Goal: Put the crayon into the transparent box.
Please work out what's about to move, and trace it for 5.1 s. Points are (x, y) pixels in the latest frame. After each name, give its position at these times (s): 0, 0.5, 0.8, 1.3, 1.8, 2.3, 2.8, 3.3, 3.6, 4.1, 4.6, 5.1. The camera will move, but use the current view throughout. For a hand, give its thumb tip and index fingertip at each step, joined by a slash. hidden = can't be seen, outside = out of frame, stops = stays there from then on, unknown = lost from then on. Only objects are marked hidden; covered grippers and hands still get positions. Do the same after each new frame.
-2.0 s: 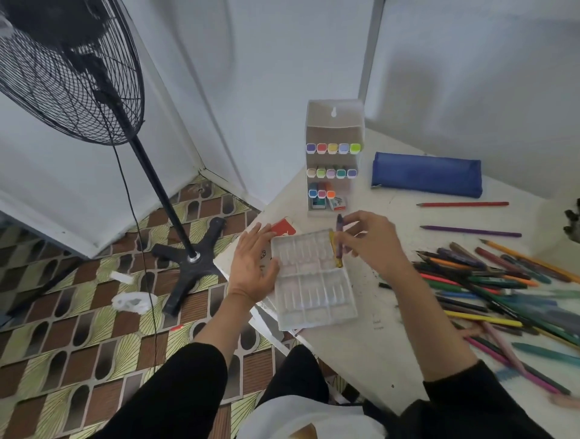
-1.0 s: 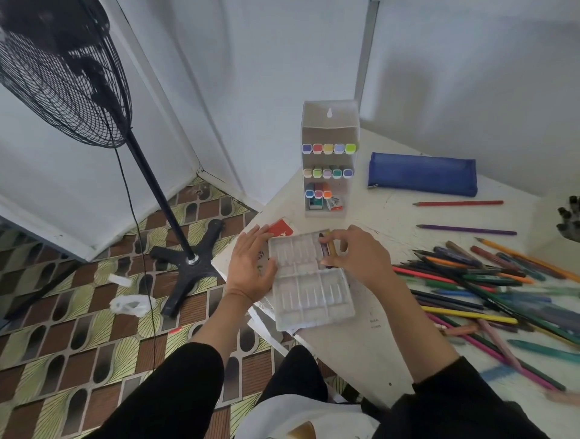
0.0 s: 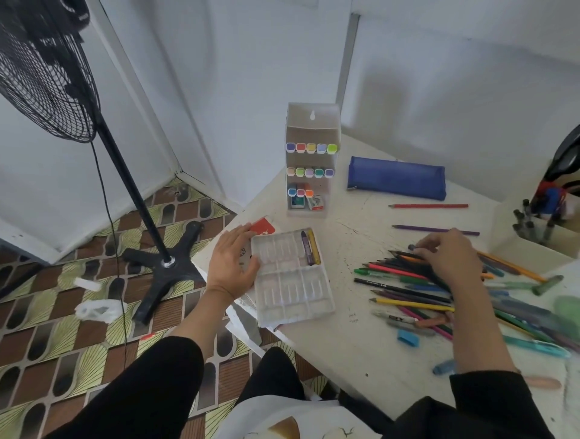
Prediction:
transparent plastic crayon tray: (290, 276) (290, 276) (290, 276) (288, 270) (309, 268) (355, 332) (357, 335) (368, 333) stops
dark blue-violet crayon: (420, 247) (339, 226) (301, 246) (371, 307) stops
blue crayon: (444, 367) (444, 367) (444, 367) (444, 367) (444, 367) (444, 367) (444, 367) (444, 367) (475, 359) (370, 296) (362, 302) (363, 302)
left hand: (258, 252)/(257, 236) (259, 253)/(257, 236) (258, 254)/(257, 238) (256, 251)/(252, 231) (281, 241)/(279, 218) (325, 311)/(314, 276) (321, 332)/(307, 309) (328, 317)/(316, 293) (332, 317)/(320, 285) (327, 315)/(321, 286) stops
right hand: (415, 247)/(418, 247) (345, 229)/(346, 217) (307, 264)/(295, 256) (316, 266)/(316, 240) (348, 277)/(344, 275) (401, 343)/(402, 329) (417, 322)/(410, 305) (478, 330)/(452, 325) (475, 368)/(462, 358) (371, 301)/(375, 294) (372, 314)/(368, 305) (371, 321)/(360, 297)

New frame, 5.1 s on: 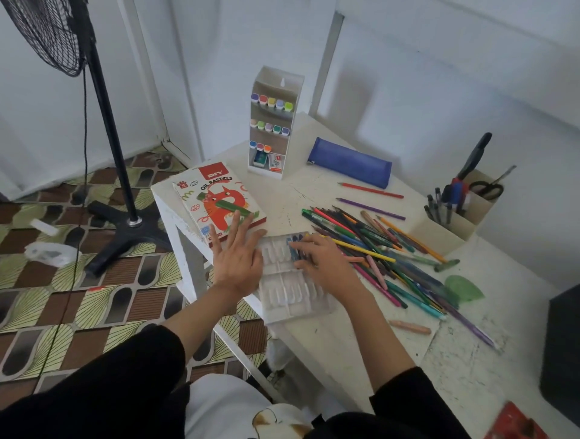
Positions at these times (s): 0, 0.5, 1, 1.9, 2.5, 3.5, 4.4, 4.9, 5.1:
gray crayon: hidden hidden (333, 251) (291, 238) (282, 251) stops
orange crayon: hidden hidden hidden hidden hidden (345, 248) (324, 256) (279, 255) (277, 256)
right hand: (294, 260)/(291, 242) (324, 250)/(315, 237) (325, 248)/(329, 242) (277, 242)/(285, 246) (284, 256)/(280, 241) (341, 250)/(347, 246) (327, 252)/(328, 241) (277, 253)/(274, 245) (271, 254)/(272, 248)

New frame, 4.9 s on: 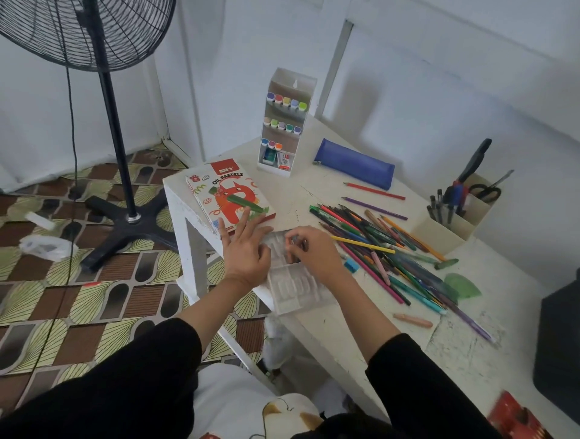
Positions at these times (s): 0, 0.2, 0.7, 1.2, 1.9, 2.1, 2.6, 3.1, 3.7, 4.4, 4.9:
whitish-gray crayon: (334, 249) (334, 249) (334, 249) (334, 249) (334, 249) (334, 249) hidden hidden hidden (331, 247) (293, 242)
right hand: (287, 247)/(284, 239) (281, 247)/(281, 241) (288, 247)/(290, 227) (374, 257)/(360, 250) (371, 258)/(376, 253) (363, 252)/(367, 249) (281, 228)/(284, 227) (279, 228)/(280, 228) (281, 240)/(288, 245) (335, 245)/(339, 246) (286, 242)/(290, 249)

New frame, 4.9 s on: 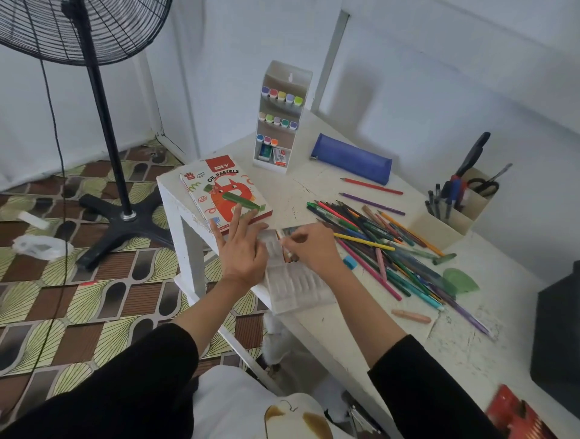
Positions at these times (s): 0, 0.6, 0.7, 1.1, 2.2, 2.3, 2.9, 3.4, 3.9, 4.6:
transparent plastic crayon tray: (297, 269) (297, 269) (297, 269) (297, 269) (297, 269) (297, 269) (307, 272) (303, 273) (311, 271) (311, 271)
whitish-gray crayon: (290, 240) (273, 246) (274, 246) (286, 251) stops
pink crayon: (381, 262) (381, 262) (381, 262) (381, 262) (382, 256) (379, 254) (291, 240) (286, 247) (292, 245) (292, 245)
left hand: (258, 240)/(264, 231) (259, 239)/(264, 229) (259, 239)/(264, 230) (258, 239)/(263, 230) (258, 239)/(251, 236) (259, 237)/(255, 235) (275, 236)/(277, 222) (274, 236)/(276, 224) (293, 255)/(282, 217) (301, 276)/(286, 216)
right hand: (283, 240)/(287, 247) (278, 248)/(272, 232) (278, 249)/(274, 232) (293, 240)/(288, 231) (387, 257)/(390, 256) (382, 251)/(384, 249) (292, 229)/(294, 225) (281, 247)/(283, 228) (309, 243)/(303, 227) (404, 313)/(406, 305)

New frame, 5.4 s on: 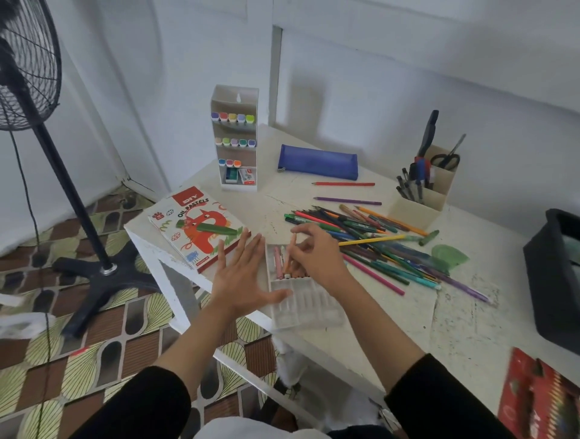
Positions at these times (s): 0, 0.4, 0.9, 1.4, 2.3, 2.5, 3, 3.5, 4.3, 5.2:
peach crayon: (291, 252) (271, 263) stops
dark green crayon: hidden hidden hidden hidden hidden hidden (351, 216) (334, 296) (333, 291) (333, 291)
left hand: (292, 290)/(263, 232) (291, 287)/(262, 233) (290, 287)/(263, 236) (291, 285)/(264, 232) (290, 282)/(263, 244) (291, 281)/(264, 236) (288, 281)/(263, 233) (287, 282)/(264, 233) (287, 274)/(264, 234) (287, 273)/(265, 238)
right hand: (289, 247)/(291, 231) (267, 253)/(268, 233) (276, 262)/(270, 245) (373, 260)/(364, 252) (373, 221)/(364, 221) (359, 222)/(361, 223) (354, 221)/(358, 217) (328, 289)/(334, 280) (360, 258)/(362, 256) (428, 238)/(429, 237)

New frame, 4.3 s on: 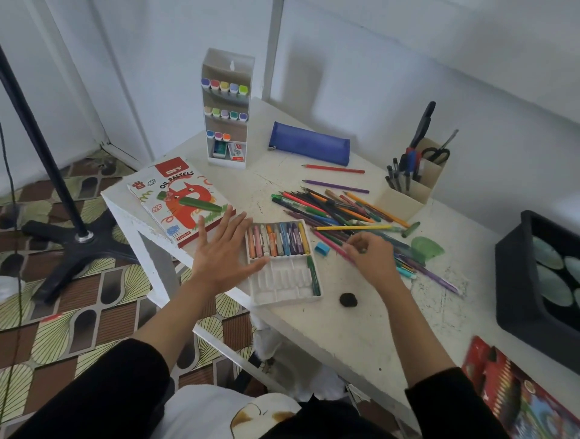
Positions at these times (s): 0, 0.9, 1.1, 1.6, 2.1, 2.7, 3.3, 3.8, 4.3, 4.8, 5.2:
light green crayon: (411, 229) (409, 234) (396, 240) (354, 259) (308, 271) (305, 268) (307, 276) stops
brown crayon: hidden hidden hidden hidden hidden hidden hidden hidden (379, 210) (368, 225) (315, 270)
right hand: (343, 244)/(345, 242) (410, 230)/(411, 229) (420, 228)/(422, 226) (363, 271)/(362, 261) (319, 284)/(315, 273) (302, 281)/(304, 273) (376, 227)/(372, 226) (386, 211)/(380, 212) (386, 214)/(389, 218) (373, 230)/(379, 224) (321, 257)/(320, 247)

